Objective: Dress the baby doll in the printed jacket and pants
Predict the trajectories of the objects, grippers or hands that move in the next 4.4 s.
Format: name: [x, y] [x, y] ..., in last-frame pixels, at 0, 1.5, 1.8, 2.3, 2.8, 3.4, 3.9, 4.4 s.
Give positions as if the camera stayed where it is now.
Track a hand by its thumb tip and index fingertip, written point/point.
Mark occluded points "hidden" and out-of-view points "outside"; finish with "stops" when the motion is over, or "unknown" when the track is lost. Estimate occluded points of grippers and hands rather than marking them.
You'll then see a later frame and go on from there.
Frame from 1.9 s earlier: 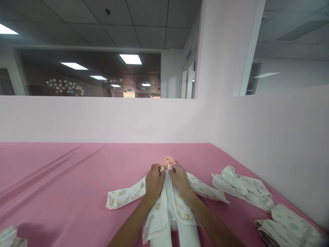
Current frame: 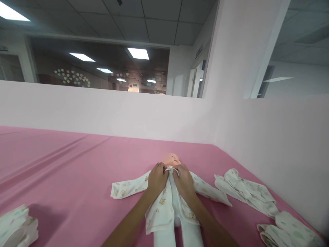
white printed baby jacket: [171, 196] [172, 191] [172, 192] [168, 193] [169, 193] [172, 189] stops
left hand: [165, 170]/[166, 171] [167, 179]/[171, 181] [167, 181]/[172, 182] [169, 175]/[165, 182] [170, 171]/[167, 179] [170, 196]/[172, 198] [171, 191]/[174, 193] [170, 193]/[174, 198]
right hand: [176, 171]/[172, 169] [178, 176]/[173, 174] [177, 178]/[172, 174] [174, 183]/[166, 177] [176, 182]/[172, 175] [186, 194]/[184, 200] [187, 189]/[182, 187] [182, 195]/[178, 190]

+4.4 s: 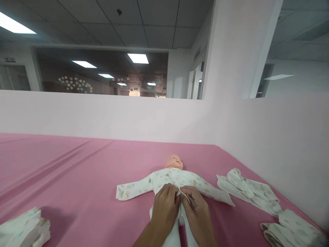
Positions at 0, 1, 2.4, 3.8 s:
right hand: [184, 194]/[180, 191] [179, 201]/[174, 187] [180, 205]/[177, 189] [181, 204]/[179, 191]

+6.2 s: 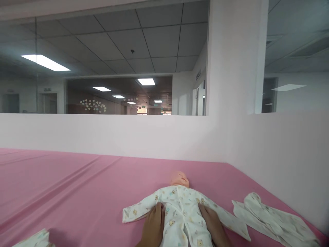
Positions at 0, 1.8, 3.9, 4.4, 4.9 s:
left hand: [163, 209]/[165, 209] [163, 224]/[163, 205] unknown

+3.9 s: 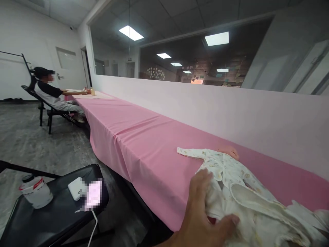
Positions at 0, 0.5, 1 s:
white printed baby pants: [252, 216] [223, 224] [211, 233]
left hand: [238, 222]/[210, 173] [224, 221]/[210, 209] [233, 219]/[220, 210]

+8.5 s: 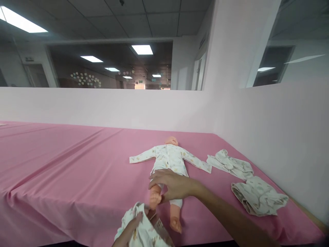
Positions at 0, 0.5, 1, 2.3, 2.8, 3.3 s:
white printed baby pants: [149, 223] [153, 222] [146, 215] [158, 185] [162, 191] [167, 199]
right hand: [158, 198]/[149, 191] [160, 198]/[154, 206] [155, 230]/[149, 219] [164, 169]/[162, 166] unknown

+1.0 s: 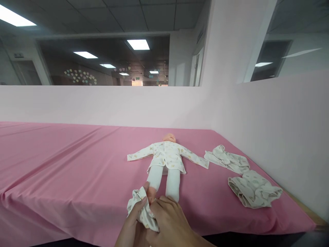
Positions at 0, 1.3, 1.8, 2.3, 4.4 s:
white printed baby pants: [143, 211] [155, 182] [159, 188] [164, 196] [168, 183]
left hand: [149, 195]/[152, 186] [157, 202]/[147, 185] [153, 203]/[149, 182] [145, 205]/[145, 191] [165, 150]/[162, 157]
right hand: [153, 226]/[147, 215] [162, 166]/[160, 163] unknown

